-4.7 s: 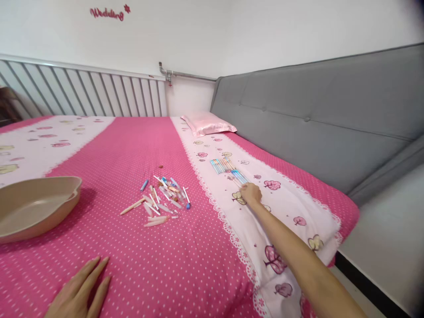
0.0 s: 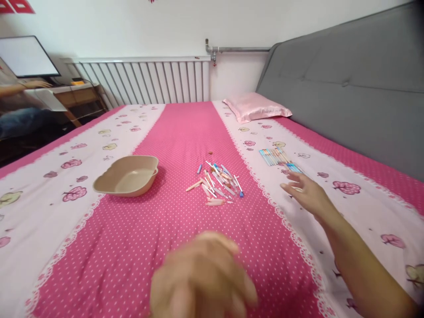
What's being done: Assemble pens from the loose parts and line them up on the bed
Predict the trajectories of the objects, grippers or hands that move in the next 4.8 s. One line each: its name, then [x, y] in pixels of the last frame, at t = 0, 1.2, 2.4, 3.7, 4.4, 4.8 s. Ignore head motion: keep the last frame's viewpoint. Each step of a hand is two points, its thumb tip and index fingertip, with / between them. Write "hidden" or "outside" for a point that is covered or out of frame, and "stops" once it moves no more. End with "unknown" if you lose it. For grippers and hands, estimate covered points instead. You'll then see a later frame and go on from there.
left hand: [192, 262]/[228, 290] [202, 181]/[199, 180] [200, 178]/[201, 185] [202, 177]/[202, 176] [200, 178]/[200, 175] [199, 179]/[201, 177]
right hand: [282, 183]/[286, 172] [229, 173]/[227, 171] [224, 176]/[226, 176] [217, 176]/[217, 178] [221, 174]/[222, 174] [234, 174]/[232, 175]

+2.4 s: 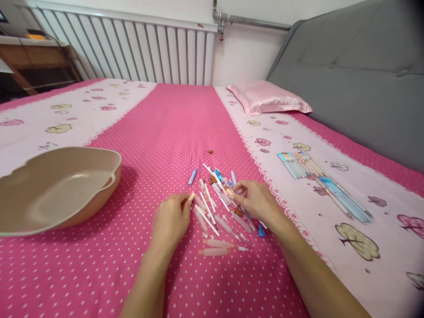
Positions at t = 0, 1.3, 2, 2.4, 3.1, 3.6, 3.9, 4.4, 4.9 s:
translucent lavender pen lower barrel: [233, 178] [233, 178] [233, 178] [233, 178] [233, 178] [234, 177] [210, 188] [178, 188] [183, 189]
left hand: [191, 197]/[192, 205] [196, 195]/[195, 192] [191, 196]/[192, 189] [191, 198]/[194, 192] [192, 199]/[195, 194] [192, 197]/[194, 193] [208, 192]/[207, 185] [191, 185]/[193, 181] [194, 187]/[195, 184]
right hand: [232, 193]/[234, 192] [221, 195]/[220, 197] [229, 191]/[229, 191] [248, 191]/[244, 192] [242, 188]/[240, 186] [234, 181]/[238, 188] [215, 195]/[216, 195] [224, 221]/[216, 224] [222, 224]/[214, 231]

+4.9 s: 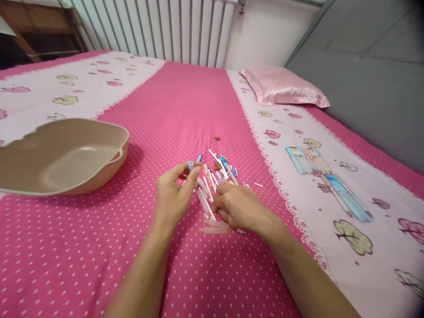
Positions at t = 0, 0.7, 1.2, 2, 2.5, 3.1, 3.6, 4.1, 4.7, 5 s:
translucent lavender pen lower barrel: [191, 166] [189, 166] [192, 167] [217, 184] [215, 184] [209, 179] [194, 168] [184, 165] [163, 161] [162, 161]
white pen refill: hidden [208, 191] [212, 208] [247, 154] [237, 158] [216, 172] [195, 156] [183, 154] [159, 151] [159, 151]
left hand: [200, 168]/[200, 166] [199, 170]/[200, 168] [201, 170]/[202, 167] [225, 187]/[225, 183] [224, 186]/[227, 181] [221, 180]/[220, 179] [204, 169]/[204, 167] [193, 164]/[192, 161] [174, 159]/[174, 159] [174, 158]/[175, 160]
right hand: [223, 208]/[214, 213] [208, 207]/[216, 203] [212, 211]/[213, 217] [229, 173]/[229, 175] [221, 181]/[220, 180] [238, 169]/[236, 164] [247, 213]/[244, 212] [238, 209]/[235, 207] [231, 189]/[229, 184] [228, 192]/[226, 188]

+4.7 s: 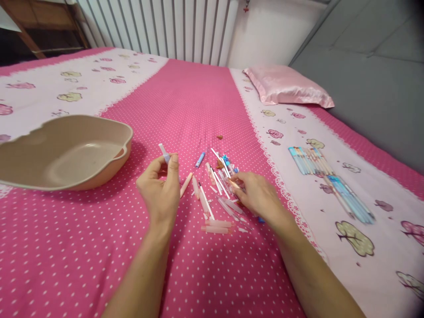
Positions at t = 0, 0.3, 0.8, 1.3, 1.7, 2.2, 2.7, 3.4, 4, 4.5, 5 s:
blue pen upper barrel: [200, 160] [200, 160] [200, 160] [200, 160] [200, 160] [197, 156] [267, 153] [244, 166] [241, 169] [237, 167] [242, 171]
translucent lavender pen lower barrel: [167, 158] [167, 158] [169, 158] [172, 159] [170, 159] [170, 161] [227, 189] [224, 187] [222, 187] stops
white pen refill: [162, 148] [163, 148] [165, 149] [168, 150] [167, 150] [168, 151] [237, 183] hidden hidden hidden hidden
left hand: [177, 156]/[177, 157] [178, 156]/[178, 158] [179, 157]/[180, 159] [182, 158]/[184, 159] [179, 158]/[183, 161] [178, 160]/[182, 163] [237, 190]/[235, 193] [234, 187]/[233, 187] [233, 188]/[232, 186] [229, 186]/[231, 185] [229, 187]/[232, 188]
right hand: [233, 187]/[231, 182] [229, 190]/[228, 187] [225, 185]/[225, 188] [208, 194]/[206, 181] [205, 179]/[201, 169] [196, 161]/[201, 152] [265, 156]/[276, 136] [241, 172]/[247, 148] [237, 174]/[233, 162] [227, 183]/[223, 177] [222, 189]/[231, 178]

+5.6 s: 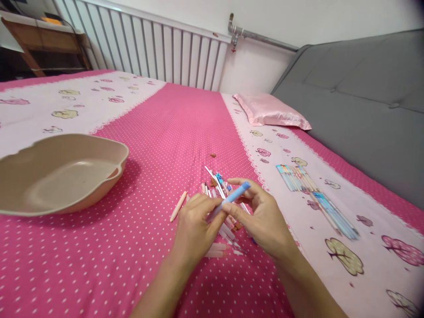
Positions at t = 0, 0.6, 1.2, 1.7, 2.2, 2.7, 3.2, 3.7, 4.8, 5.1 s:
blue pen upper barrel: [237, 193] [236, 193] [236, 188] [234, 192] [241, 200] [237, 199] [182, 167] [179, 165] [199, 174] [200, 173]
translucent lavender pen lower barrel: [217, 209] [217, 209] [224, 203] [223, 205] [224, 207] [215, 212] [185, 189] [186, 188] [194, 192] [194, 192]
left hand: [227, 207]/[228, 209] [226, 206]/[227, 207] [227, 206]/[237, 205] [228, 206]/[239, 202] [230, 208]/[236, 210] [223, 207]/[219, 213] [190, 185]/[186, 180] [192, 185]/[183, 173] [199, 190]/[200, 183] [199, 190]/[200, 182]
right hand: [224, 204]/[227, 183] [224, 207]/[228, 182] [227, 200]/[229, 180] [225, 206]/[223, 178] [224, 209]/[225, 185] [218, 209]/[221, 185] [249, 185]/[244, 174] [235, 193]/[227, 187] [233, 190]/[229, 188] [237, 192]/[227, 195]

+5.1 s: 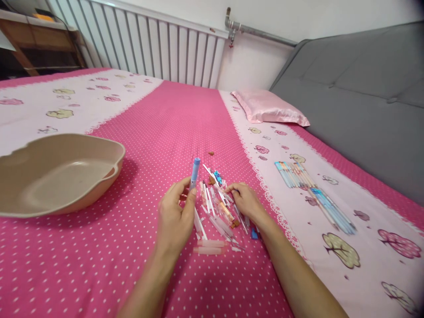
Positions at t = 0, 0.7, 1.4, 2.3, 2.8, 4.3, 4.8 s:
blue pen upper barrel: [195, 171] [196, 172] [196, 172] [208, 183] [209, 188] stops
dark blue pen clicker cap: hidden hidden [238, 188] [247, 182] hidden [237, 189] [227, 188]
small white pen plunger: hidden hidden [230, 188] [234, 178] [223, 187] hidden hidden
right hand: [234, 190]/[225, 193] [229, 191]/[219, 185] [231, 188]/[226, 183] [237, 180]/[234, 181] [230, 187]/[227, 190] [236, 192]/[230, 190] [228, 189]/[228, 186]

